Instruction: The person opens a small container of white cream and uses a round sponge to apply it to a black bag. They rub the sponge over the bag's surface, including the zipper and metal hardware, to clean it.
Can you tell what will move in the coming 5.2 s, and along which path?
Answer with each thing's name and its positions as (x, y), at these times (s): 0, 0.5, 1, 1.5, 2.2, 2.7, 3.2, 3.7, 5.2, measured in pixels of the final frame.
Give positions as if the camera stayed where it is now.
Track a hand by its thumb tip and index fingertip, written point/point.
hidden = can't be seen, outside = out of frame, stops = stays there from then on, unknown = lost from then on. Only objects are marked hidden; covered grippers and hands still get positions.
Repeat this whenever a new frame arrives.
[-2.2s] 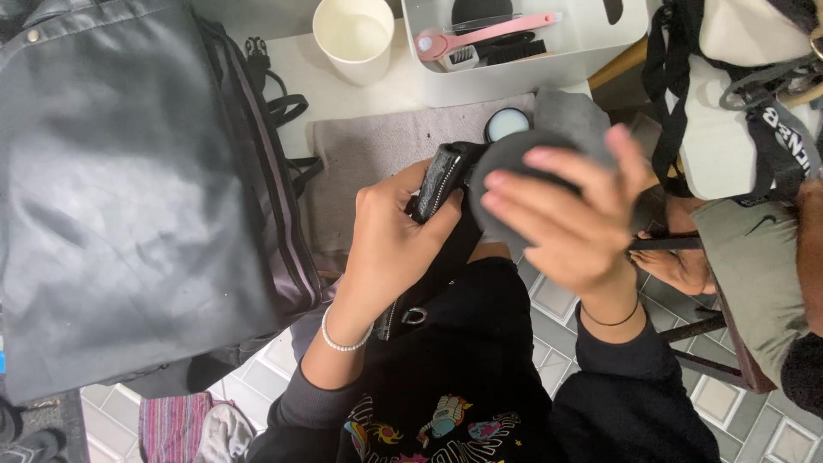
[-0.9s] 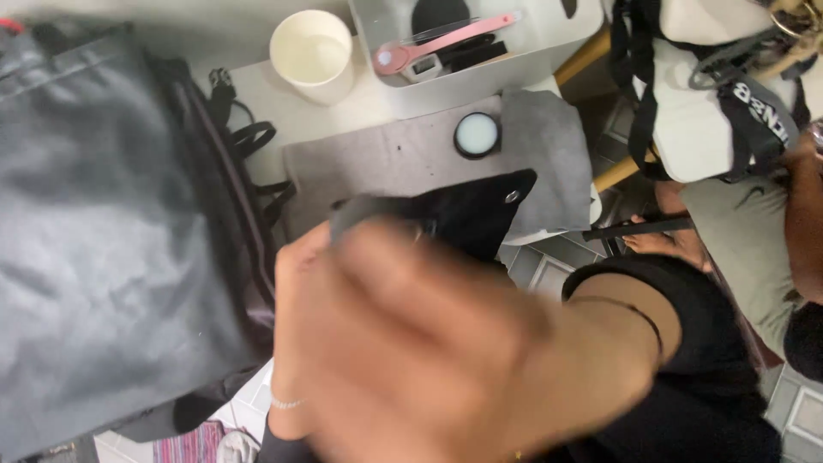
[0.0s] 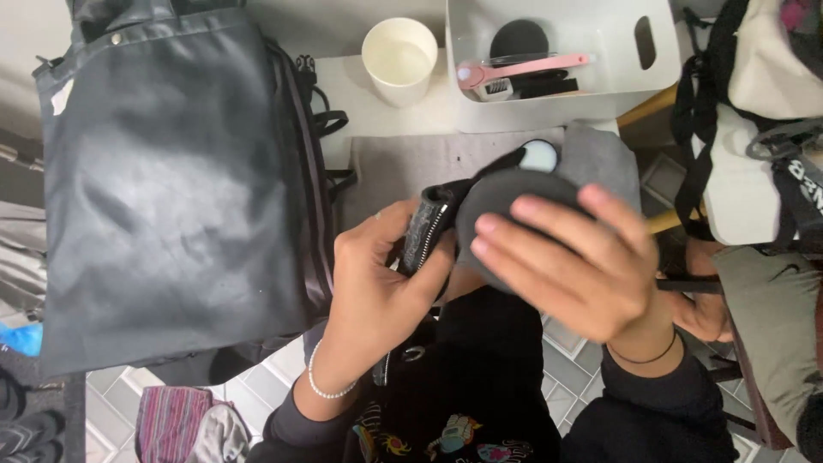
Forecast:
black zippered pouch with metal rings: (444, 257) (444, 260) (457, 261) (457, 266) (461, 280) (464, 299) (455, 302) (446, 288) (446, 296)
round dark gray sponge: (518, 228) (530, 231) (546, 233) (534, 231) (550, 249) (525, 242) (519, 259) (547, 267) (506, 246)
left hand: (444, 237)/(430, 253) (446, 234)/(432, 250) (427, 205)/(424, 218) (423, 209)/(420, 209) (470, 236)/(440, 198) (461, 240)/(455, 181) (452, 245)/(456, 195) (453, 237)/(454, 195) (460, 245)/(457, 222)
right hand: (480, 236)/(476, 242) (492, 237)/(488, 240) (543, 230)/(512, 223) (525, 233)/(490, 227) (553, 237)/(529, 231) (523, 240)/(493, 235) (519, 262)/(479, 260) (532, 268)/(507, 266) (509, 258)/(468, 249)

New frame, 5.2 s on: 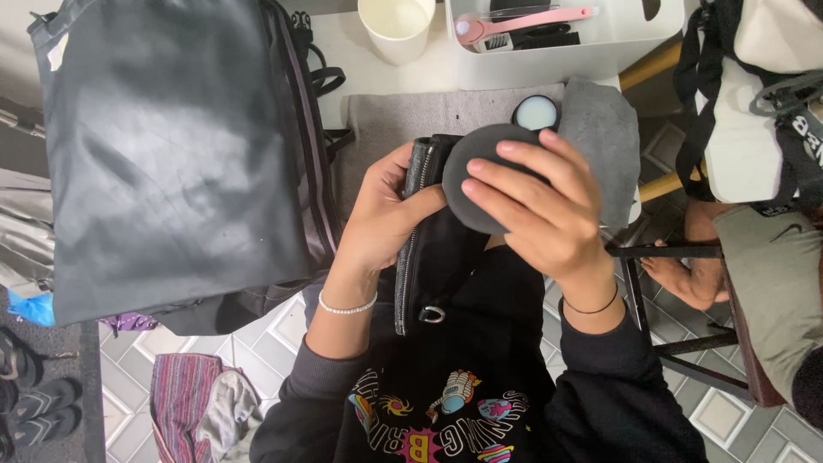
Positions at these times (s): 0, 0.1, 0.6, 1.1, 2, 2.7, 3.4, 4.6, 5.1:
black zippered pouch with metal rings: (441, 238) (443, 234) (443, 231) (437, 231) (439, 232) (453, 230) (452, 219) (457, 165) (454, 166)
round dark gray sponge: (498, 179) (517, 166) (511, 162) (499, 172) (509, 177) (548, 162) (536, 160) (505, 135) (497, 153)
left hand: (455, 188)/(452, 164) (459, 187)/(451, 164) (457, 183)/(458, 157) (459, 187)/(464, 162) (458, 186)/(465, 157) (454, 180)/(447, 163) (445, 166)/(438, 153) (421, 113)/(411, 101) (439, 217)/(410, 202)
right hand: (500, 189)/(461, 184) (518, 173)/(478, 172) (491, 168)/(481, 163) (503, 174)/(469, 175) (514, 183)/(479, 179) (557, 162)/(517, 158) (549, 163)/(515, 152) (504, 143)/(512, 118) (496, 160)/(499, 142)

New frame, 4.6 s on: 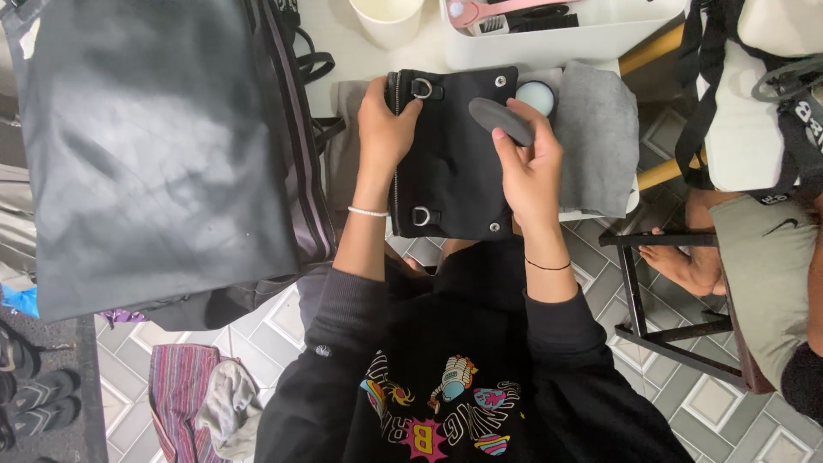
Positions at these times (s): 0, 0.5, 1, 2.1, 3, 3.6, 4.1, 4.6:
round dark gray sponge: (502, 122) (493, 141) (588, 92) (554, 101) (530, 169) (446, 220) (459, 211) (458, 208)
left hand: (415, 99)/(405, 87) (433, 208)/(403, 192) (409, 214)/(393, 206) (411, 214)/(397, 203) (417, 226)/(404, 217) (403, 215)/(411, 207) (402, 217)/(412, 209) (411, 220)/(410, 211)
right hand: (500, 131)/(508, 104) (492, 149)/(496, 129) (589, 100)/(590, 82) (579, 109)/(545, 97) (534, 171)/(544, 147) (445, 227)/(420, 225) (458, 217)/(438, 220) (458, 214)/(432, 215)

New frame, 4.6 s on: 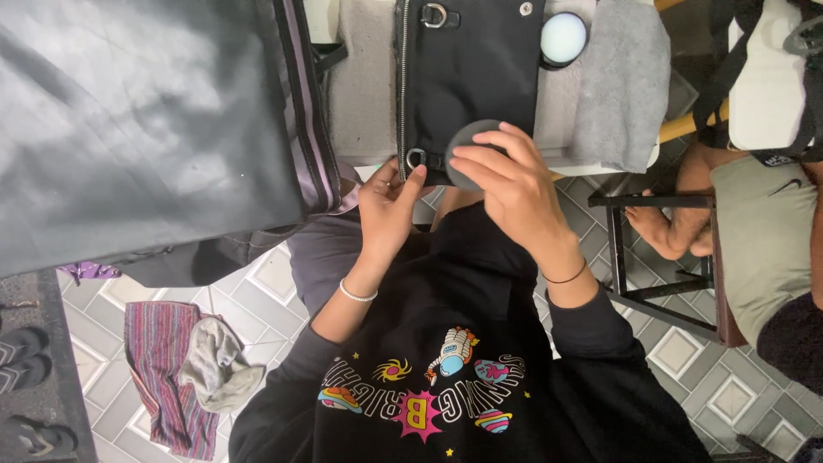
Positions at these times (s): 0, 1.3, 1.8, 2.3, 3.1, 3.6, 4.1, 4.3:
round dark gray sponge: (480, 154) (466, 161) (472, 154) (486, 153) (489, 155) (479, 131) (459, 138) (462, 155)
left hand: (420, 169)/(418, 159) (407, 170)/(411, 160) (406, 170)/(411, 160) (408, 162)/(414, 152) (405, 166)/(413, 162) (399, 160)/(412, 164) stops
right hand: (480, 161)/(449, 162) (465, 166)/(436, 170) (470, 158)/(443, 164) (483, 159)/(453, 161) (486, 162)/(459, 165) (490, 134)/(454, 130) (463, 146)/(428, 144) (464, 162)/(436, 163)

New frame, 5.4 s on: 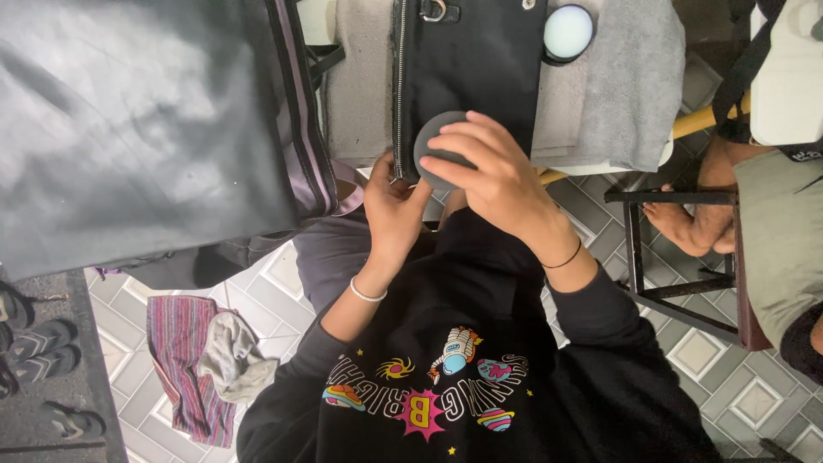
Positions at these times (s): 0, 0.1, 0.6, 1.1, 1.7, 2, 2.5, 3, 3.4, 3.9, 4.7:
round dark gray sponge: (450, 149) (455, 139) (443, 138) (453, 135) (448, 140) (446, 140) (444, 135) (450, 138) (455, 124) (454, 129) (429, 128)
left hand: (432, 168)/(410, 151) (434, 171)/(407, 151) (431, 173)/(376, 143) (434, 176)/(385, 158) (429, 169)/(378, 143) (426, 172)/(376, 142) (425, 172)/(375, 138) (423, 170)/(374, 136) (427, 165)/(372, 136) (419, 159)/(392, 139) (410, 167)/(390, 177)
right hand: (456, 153)/(420, 161) (453, 144)/(427, 150) (456, 139)/(417, 150) (462, 137)/(430, 148) (457, 142)/(419, 152) (460, 143)/(420, 151) (482, 142)/(423, 136) (478, 144)/(426, 148) (489, 132)/(432, 123) (486, 138)/(433, 128) (447, 129)/(418, 140)

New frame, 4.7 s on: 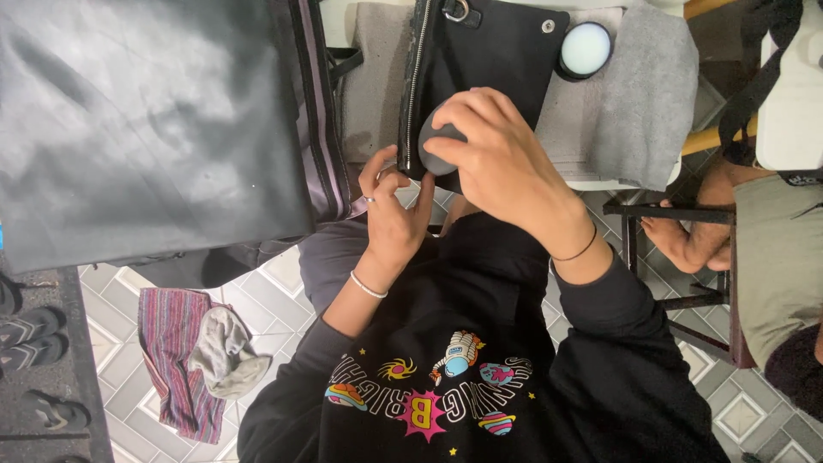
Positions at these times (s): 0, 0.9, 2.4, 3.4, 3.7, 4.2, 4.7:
round dark gray sponge: (449, 138) (463, 76) (513, 167) (469, 161) (470, 162) (440, 143) (439, 141)
left hand: (424, 174)/(405, 183) (423, 170)/(392, 136) (392, 167)/(387, 143) stops
right hand: (467, 139)/(437, 148) (492, 80)/(454, 62) (552, 175)/(496, 162) (471, 169)/(442, 168) (472, 170)/(444, 173) (443, 151)/(412, 152) (443, 147)/(412, 148)

